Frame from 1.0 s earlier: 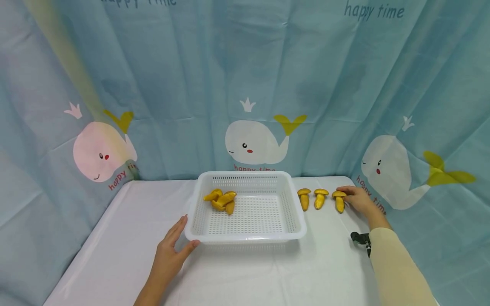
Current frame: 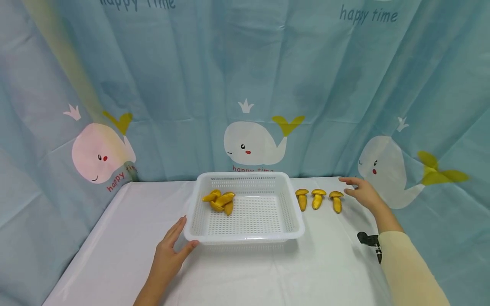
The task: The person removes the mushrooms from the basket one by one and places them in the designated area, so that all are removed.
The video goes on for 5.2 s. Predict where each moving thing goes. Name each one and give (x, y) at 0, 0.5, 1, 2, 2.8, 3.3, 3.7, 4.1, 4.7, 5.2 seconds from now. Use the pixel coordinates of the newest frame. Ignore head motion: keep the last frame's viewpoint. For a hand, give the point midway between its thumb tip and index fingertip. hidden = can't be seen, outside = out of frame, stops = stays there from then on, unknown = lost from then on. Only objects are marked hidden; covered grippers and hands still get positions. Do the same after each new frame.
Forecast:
right hand: (338, 185) (331, 168) (309, 153) (257, 155) (236, 168) (231, 182) (227, 189) (226, 195) (226, 198) (224, 199)

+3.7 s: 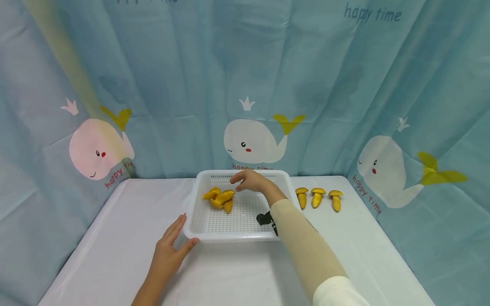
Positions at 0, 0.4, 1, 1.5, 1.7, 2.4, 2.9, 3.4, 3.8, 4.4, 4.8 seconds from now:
yellow mushroom: (228, 206) (228, 206) (228, 206) (228, 206) (227, 208) (227, 198) (232, 192) (242, 195) (261, 199) (283, 211) (287, 213)
right hand: (227, 187) (226, 193) (226, 196) (224, 197) (224, 198) (223, 191) (227, 185) (240, 187) (259, 192) (282, 202) (287, 204)

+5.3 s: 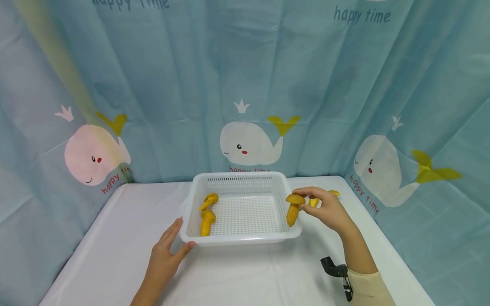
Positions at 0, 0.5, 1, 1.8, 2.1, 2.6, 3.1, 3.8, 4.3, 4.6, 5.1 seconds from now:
yellow mushroom: (293, 209) (305, 206) (310, 208) (307, 218) (306, 220) stops
right hand: (294, 201) (306, 198) (309, 201) (305, 212) (303, 214) (303, 214) (303, 213) (302, 196) (278, 196) (254, 186) (207, 195)

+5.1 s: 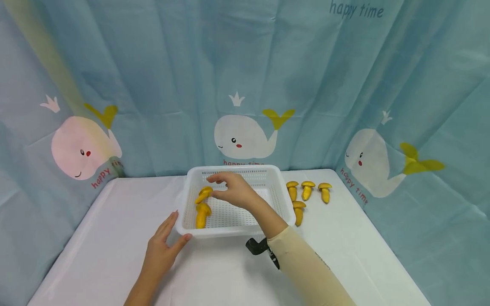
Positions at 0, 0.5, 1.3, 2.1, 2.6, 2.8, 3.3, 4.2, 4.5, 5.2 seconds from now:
yellow mushroom: (202, 215) (202, 215) (202, 214) (200, 207) (204, 205) (210, 204) (236, 210) (269, 205) (280, 200) (305, 193)
right hand: (203, 188) (197, 194) (198, 209) (195, 200) (201, 197) (208, 195) (238, 202) (270, 197) (282, 192) (305, 185)

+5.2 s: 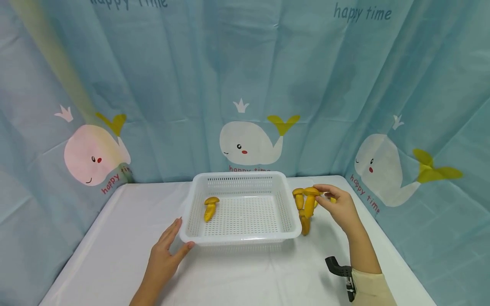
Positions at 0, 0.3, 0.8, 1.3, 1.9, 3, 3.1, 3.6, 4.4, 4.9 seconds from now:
yellow mushroom: (310, 201) (315, 202) (321, 209) (324, 214) stops
right hand: (311, 193) (317, 193) (322, 200) (324, 205) (322, 207) (321, 208) (321, 208) (323, 202) (301, 183) (256, 165)

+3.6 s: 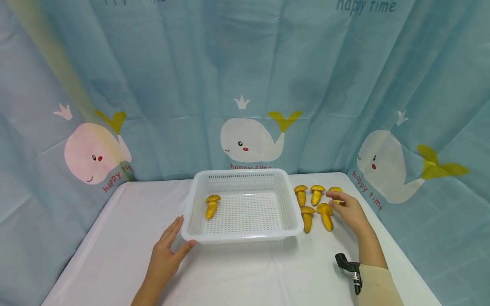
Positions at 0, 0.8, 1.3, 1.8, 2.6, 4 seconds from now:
right hand: (326, 199) (303, 181) (257, 163) (218, 167) (206, 186) (208, 201)

